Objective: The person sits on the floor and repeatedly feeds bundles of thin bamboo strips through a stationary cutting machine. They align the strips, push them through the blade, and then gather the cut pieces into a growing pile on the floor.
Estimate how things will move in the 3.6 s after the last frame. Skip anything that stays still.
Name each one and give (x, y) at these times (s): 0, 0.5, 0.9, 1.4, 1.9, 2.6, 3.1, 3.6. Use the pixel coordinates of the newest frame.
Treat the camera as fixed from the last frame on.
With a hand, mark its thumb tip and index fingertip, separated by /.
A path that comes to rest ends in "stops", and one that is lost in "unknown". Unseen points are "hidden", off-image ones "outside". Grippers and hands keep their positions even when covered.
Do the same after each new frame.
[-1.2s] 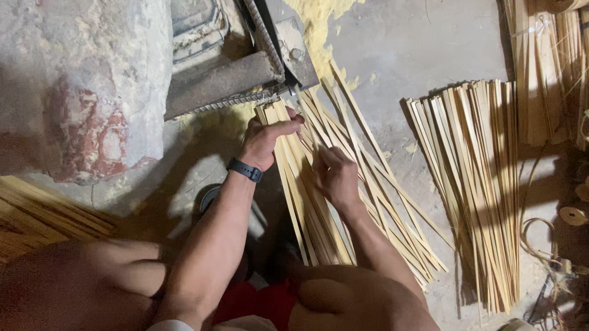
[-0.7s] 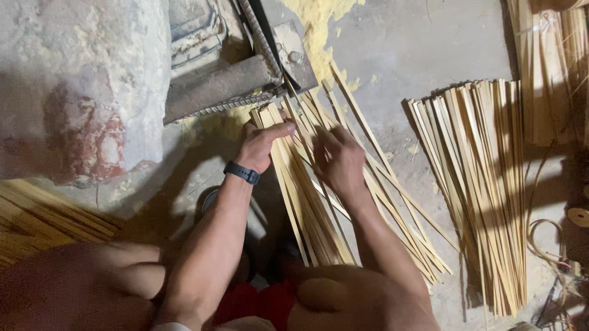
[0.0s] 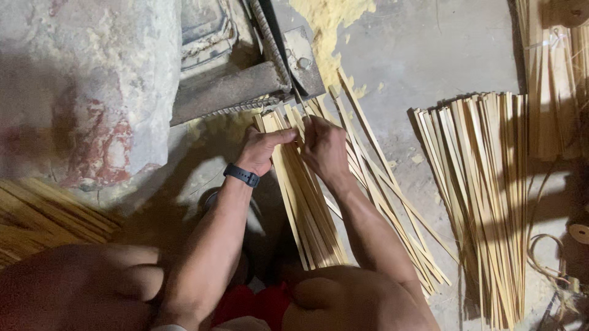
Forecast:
single thin bamboo strip: (324, 158) (331, 172) (326, 164) (327, 162) hidden hidden hidden hidden
single thin bamboo strip: hidden hidden hidden hidden (329, 183) (345, 178) (338, 174) (323, 160)
left hand: (291, 133)/(285, 130) (299, 136)/(300, 126) (295, 132)/(292, 132) (292, 135)/(297, 127) (299, 132)/(300, 127) (292, 137)/(292, 130) (294, 137)/(295, 130) (295, 128)/(281, 125)
right hand: (308, 121)/(305, 137) (322, 156)/(318, 151) (314, 133)/(314, 128) (321, 136)/(315, 128) (324, 167)/(323, 155) (332, 161)/(333, 148) (326, 161)/(322, 154) (310, 124)/(309, 127)

